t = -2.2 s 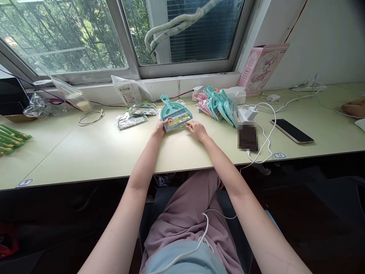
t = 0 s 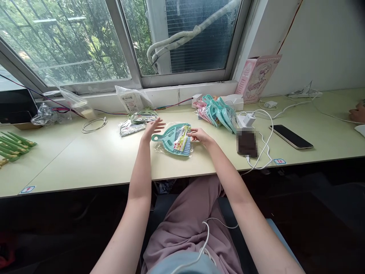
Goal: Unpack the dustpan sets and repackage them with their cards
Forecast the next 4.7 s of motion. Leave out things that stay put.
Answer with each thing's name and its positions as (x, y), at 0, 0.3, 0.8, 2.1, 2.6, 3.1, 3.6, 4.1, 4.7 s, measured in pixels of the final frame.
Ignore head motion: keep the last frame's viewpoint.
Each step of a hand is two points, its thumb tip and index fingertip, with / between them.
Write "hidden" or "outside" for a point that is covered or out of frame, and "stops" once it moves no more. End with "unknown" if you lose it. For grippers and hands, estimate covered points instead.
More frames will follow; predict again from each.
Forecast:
teal dustpan: (175, 139) (175, 138) (188, 122) (180, 126) (191, 136) (189, 134) (188, 134) (181, 132) (174, 137)
teal hand brush: (174, 139) (174, 138) (187, 122) (179, 127) (190, 136) (189, 133) (189, 133) (202, 133) (199, 140)
colorful printed label card: (182, 139) (182, 138) (193, 125) (196, 134) (196, 134) (196, 134) (196, 134) (196, 134) hidden
clear plastic bag: (172, 139) (167, 139) (139, 127) (137, 132) stops
left hand: (162, 118)/(163, 121) (165, 126)/(164, 126) (131, 128)/(116, 129) (169, 121)/(171, 123) (185, 125)/(187, 126) (184, 125)/(188, 126) (183, 129)/(187, 127) (173, 127)/(174, 127) (168, 130)/(167, 130)
right hand: (186, 135)/(186, 132) (186, 136)/(187, 133) (198, 126)/(201, 126) (203, 124)/(204, 119) (196, 124)/(195, 130) (199, 122)/(195, 129) (195, 125)/(195, 130) (209, 118)/(201, 126) (206, 126)/(206, 131)

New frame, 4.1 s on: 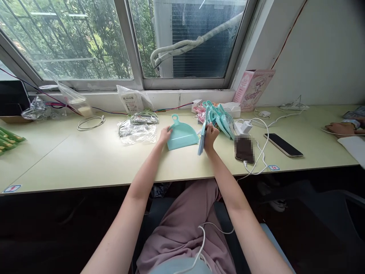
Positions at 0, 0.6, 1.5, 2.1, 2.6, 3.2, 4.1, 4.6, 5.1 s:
teal dustpan: (181, 135) (174, 140) (166, 125) (191, 138) (189, 137) (189, 138) (188, 137) (184, 130) (172, 126)
teal hand brush: (202, 137) (199, 143) (192, 138) (190, 137) (188, 136) (188, 137) (187, 136) (183, 130) (172, 126)
left hand: (173, 130)/(175, 130) (168, 132)/(167, 132) (154, 123)/(155, 122) (190, 134)/(191, 130) (184, 129)/(185, 128) (185, 129)/(186, 129) (184, 130)/(185, 126) (180, 131)/(179, 128) (168, 127)/(164, 123)
right hand: (210, 123)/(201, 130) (206, 130)/(205, 135) (197, 127)/(194, 126) (198, 126)/(198, 125) (192, 128)/(193, 129) (191, 131)/(192, 131) (196, 126)/(192, 129) (203, 129)/(203, 129) (199, 138)/(197, 132)

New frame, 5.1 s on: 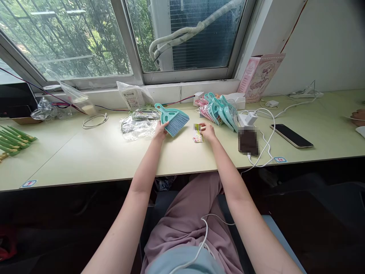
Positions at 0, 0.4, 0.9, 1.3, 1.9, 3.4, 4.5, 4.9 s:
teal dustpan: (173, 120) (178, 120) (178, 121) (176, 122) (175, 123) (187, 122) (186, 119) (187, 119)
teal hand brush: (173, 120) (177, 120) (177, 121) (175, 122) (174, 122) (185, 120) (184, 117) (185, 117)
colorful printed label card: (198, 132) (198, 136) (196, 135) (198, 136) (197, 135) (192, 128) stops
left hand: (169, 122)/(165, 118) (173, 123)/(171, 119) (173, 124)/(171, 119) (172, 124)/(169, 118) (172, 124)/(168, 119) (184, 125)/(182, 119) (183, 128)/(181, 119) (184, 128)/(181, 120)
right hand: (202, 132)/(199, 126) (195, 133)/(195, 132) (195, 133)/(194, 130) (196, 133)/(195, 130) (195, 135)/(195, 128) (196, 127)/(198, 127) (193, 125)/(193, 129) (196, 124)/(195, 126)

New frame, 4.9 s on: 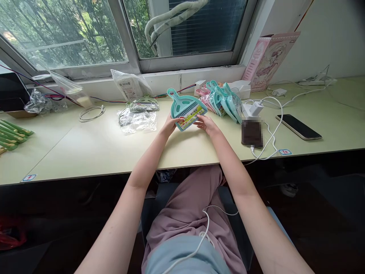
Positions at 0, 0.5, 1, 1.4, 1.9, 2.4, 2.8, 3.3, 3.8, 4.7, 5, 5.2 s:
teal dustpan: (187, 110) (188, 110) (189, 111) (190, 110) (195, 108) (196, 109) (186, 122) (183, 123) (184, 117) (178, 118) (187, 105) (199, 104)
teal hand brush: (185, 108) (186, 109) (187, 109) (188, 108) (193, 106) (194, 107) (185, 120) (182, 122) (182, 116) (177, 117) (186, 103) (198, 102)
colorful printed label card: (191, 117) (193, 117) (193, 118) (194, 115) (199, 113) (200, 113) (194, 122) (192, 123) (192, 120) (187, 123) (195, 112) (202, 112)
clear plastic bag: (139, 121) (139, 121) (139, 121) (139, 121) (148, 117) (164, 115) (163, 114) (157, 109) (165, 97) (176, 113) (186, 100) (196, 98)
left hand: (184, 120)/(181, 111) (184, 120)/(182, 110) (185, 120)/(182, 110) (180, 110)/(181, 110) (165, 123)/(166, 119) (174, 120)/(170, 118) (164, 121)/(166, 122) (157, 113)/(158, 114) (169, 109)/(171, 110) (173, 105)/(185, 107) unknown
right hand: (197, 116)/(196, 117) (191, 119)/(193, 117) (191, 119)/(194, 118) (193, 118)/(196, 117) (198, 115)/(201, 114) (199, 115)/(202, 115) (194, 123)/(196, 121) (191, 126)/(193, 123) (190, 122)/(192, 118) (187, 125)/(187, 122) (192, 116)/(195, 114) (197, 113)/(203, 113)

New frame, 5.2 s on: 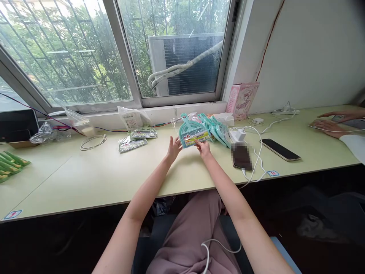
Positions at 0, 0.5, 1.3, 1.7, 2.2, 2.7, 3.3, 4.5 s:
left hand: (174, 135)/(183, 136) (188, 146)/(183, 140) (193, 151)/(188, 141) (192, 151)/(187, 140) (189, 148)/(184, 140) (196, 154)/(194, 146) (186, 140)/(185, 138) (190, 143)/(185, 137)
right hand: (192, 140)/(197, 140) (190, 142)/(194, 141) (201, 136)/(202, 140) (200, 137)/(202, 141) (192, 141)/(197, 140) (198, 141)/(204, 142) (196, 141)/(202, 140) (194, 140)/(198, 138)

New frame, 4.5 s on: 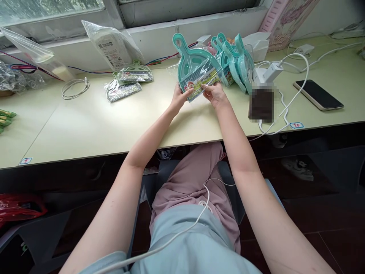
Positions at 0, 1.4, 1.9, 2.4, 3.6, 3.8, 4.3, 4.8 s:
teal dustpan: (197, 70) (172, 70) (175, 80) (182, 79) (191, 77) (191, 76) (192, 75) (191, 72)
teal hand brush: (196, 69) (171, 68) (175, 78) (182, 77) (191, 74) (190, 74) (192, 73) (190, 70)
colorful printed label card: (203, 82) (176, 79) (179, 88) (186, 90) (192, 88) (191, 88) (191, 86) (189, 85)
clear plastic bag: (198, 72) (175, 78) (177, 83) (183, 83) (191, 79) (190, 78) (191, 76) (190, 75)
left hand: (195, 86)/(189, 77) (167, 85)/(165, 74) (168, 93)/(168, 88) (175, 96)/(175, 89) (185, 96)/(186, 84) (183, 89)/(183, 85) (178, 78)/(181, 79) (181, 86)/(176, 76)
right hand: (201, 82)/(206, 80) (207, 77)/(209, 66) (198, 82)/(199, 82) (203, 78)/(201, 78) (208, 82)/(206, 83) (206, 81)/(204, 83) (208, 81)/(206, 83) (196, 82)/(205, 80)

